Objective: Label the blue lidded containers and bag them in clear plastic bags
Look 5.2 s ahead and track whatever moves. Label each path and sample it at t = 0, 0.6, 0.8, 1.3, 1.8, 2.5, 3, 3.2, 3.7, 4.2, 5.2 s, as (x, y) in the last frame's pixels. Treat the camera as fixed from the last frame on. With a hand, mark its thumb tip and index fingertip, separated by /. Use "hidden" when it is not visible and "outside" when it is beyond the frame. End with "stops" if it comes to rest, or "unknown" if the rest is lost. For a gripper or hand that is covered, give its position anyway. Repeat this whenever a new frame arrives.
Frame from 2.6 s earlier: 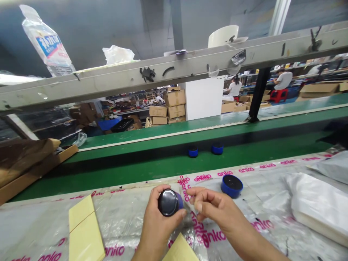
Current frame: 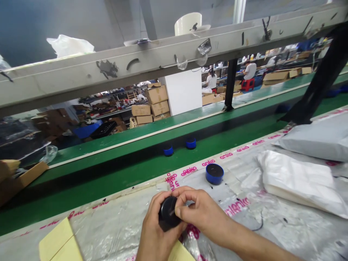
blue container with black lid: (170, 212) (169, 213) (170, 213) (170, 214) (169, 214) (177, 203) (196, 179) (202, 171) (208, 169) (214, 168) (214, 168)
blue container with black lid: (214, 173) (214, 173) (214, 173) (214, 173) (214, 173) (215, 168) (215, 164) (224, 158) (232, 159) (232, 163) (232, 163)
yellow label sheet: (181, 254) (181, 254) (181, 254) (181, 254) (181, 254) (181, 254) hidden hidden hidden outside (177, 254)
small clear label: (172, 212) (172, 213) (172, 214) hidden hidden (182, 202) (200, 177) hidden hidden hidden hidden
left hand: (184, 216)/(171, 195) (185, 216)/(171, 195) (185, 217)/(171, 196) (183, 217)/(172, 196) (183, 219)/(169, 196) (193, 216)/(183, 187) (205, 190)/(201, 168) (207, 180)/(205, 161) (220, 164)/(228, 165) (166, 249)/(167, 230) (173, 230)/(165, 253)
right hand: (178, 211)/(179, 216) (180, 212)/(178, 216) (180, 211)/(178, 216) (182, 213)/(178, 216) (176, 209)/(175, 199) (201, 168)/(197, 171) (217, 172)/(214, 153) (226, 165)/(224, 149) (245, 144)/(239, 142) (202, 206)/(201, 211) (178, 227)/(170, 229)

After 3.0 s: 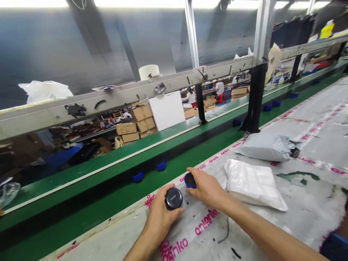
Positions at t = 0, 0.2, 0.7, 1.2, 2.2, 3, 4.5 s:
blue container with black lid: (173, 199) (179, 189) (184, 187) (190, 184) stops
blue container with black lid: (191, 181) (198, 173) (203, 174) (205, 177) stops
left hand: (179, 210)/(175, 187) (181, 199)/(178, 180) (192, 181)/(199, 181) outside outside outside (148, 260)/outside
right hand: (191, 189)/(187, 170) (198, 180)/(196, 165) (207, 160)/(205, 158) (172, 229)/(172, 234) (151, 259)/outside (145, 256)/(147, 252) (154, 259)/(153, 255)

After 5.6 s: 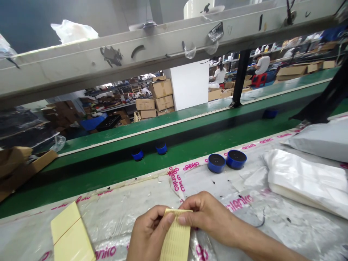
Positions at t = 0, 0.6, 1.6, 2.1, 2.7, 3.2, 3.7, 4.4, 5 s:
yellow label sheet: (176, 237) (177, 236) (176, 237) (176, 235) (181, 241) (182, 243) (182, 247) (179, 249) (173, 247)
left hand: (177, 212)/(177, 221) (175, 213)/(171, 229) (174, 210)/(174, 216) (174, 211)/(173, 218) (179, 216)/(178, 231) (181, 217)/(180, 232) (181, 221)/(180, 234) (176, 223)/(178, 233) (172, 227)/(171, 215)
right hand: (177, 221)/(180, 226) (175, 217)/(180, 219) (177, 216)/(180, 219) (176, 212)/(181, 217) (181, 217)/(178, 214) (185, 222)/(179, 218) (189, 223)/(183, 223) (189, 225)/(183, 227) (186, 205)/(187, 208)

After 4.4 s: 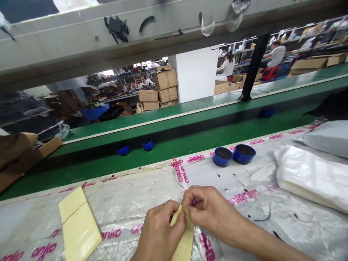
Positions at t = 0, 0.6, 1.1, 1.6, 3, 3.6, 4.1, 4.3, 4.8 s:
blue container with black lid: (123, 149) (123, 149) (118, 150) (112, 157) (164, 198) (167, 198) stops
yellow label sheet: (184, 236) (177, 233) (178, 227) stops
left hand: (180, 212)/(182, 221) (176, 215)/(175, 204) (123, 150)/(117, 143) (115, 151)/(118, 152) (160, 184)/(170, 180) stops
right hand: (194, 215)/(187, 216) (191, 195)/(192, 198) (193, 193)/(197, 198) unknown

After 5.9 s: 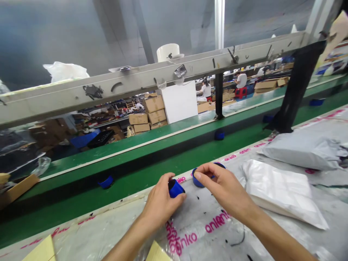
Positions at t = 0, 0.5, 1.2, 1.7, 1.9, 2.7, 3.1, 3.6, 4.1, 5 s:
blue container with black lid: (105, 181) (105, 181) (110, 183) (128, 243) (124, 243) (124, 243) (124, 243) (124, 243) (131, 237) (140, 227)
yellow label sheet: (158, 254) (158, 254) (158, 254) outside outside outside outside outside outside outside
left hand: (185, 194)/(178, 178) (161, 171)/(166, 178) (119, 185)/(108, 174) (139, 246)/(132, 217) (136, 255)/(133, 235) outside outside outside unknown
right hand: (196, 172)/(196, 176) (182, 195)/(172, 179) (167, 221)/(165, 214) outside/(160, 247) outside/(154, 241) (158, 249)/(160, 248) (167, 254)/(162, 255) (168, 257)/(162, 257) (168, 228)/(167, 229) (155, 220)/(158, 225)

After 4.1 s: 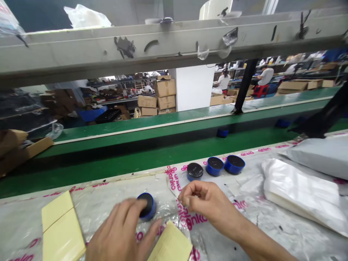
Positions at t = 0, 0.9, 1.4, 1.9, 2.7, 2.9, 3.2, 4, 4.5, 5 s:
blue container with black lid: (148, 205) (157, 198) (157, 199) (161, 199) (161, 201) (160, 200) (162, 200) (165, 202) (163, 191) (172, 182)
small clear label: hidden (175, 199) (162, 197) (164, 198) (165, 200) hidden hidden hidden hidden hidden
right hand: (186, 203)/(186, 205) (177, 194)/(180, 199) (168, 195)/(170, 200) (172, 198)/(171, 203) (173, 199)/(170, 202) (172, 199)/(169, 204) (166, 195)/(167, 189) (162, 201)/(166, 189) (177, 180)/(178, 176) (290, 176)/(279, 175)

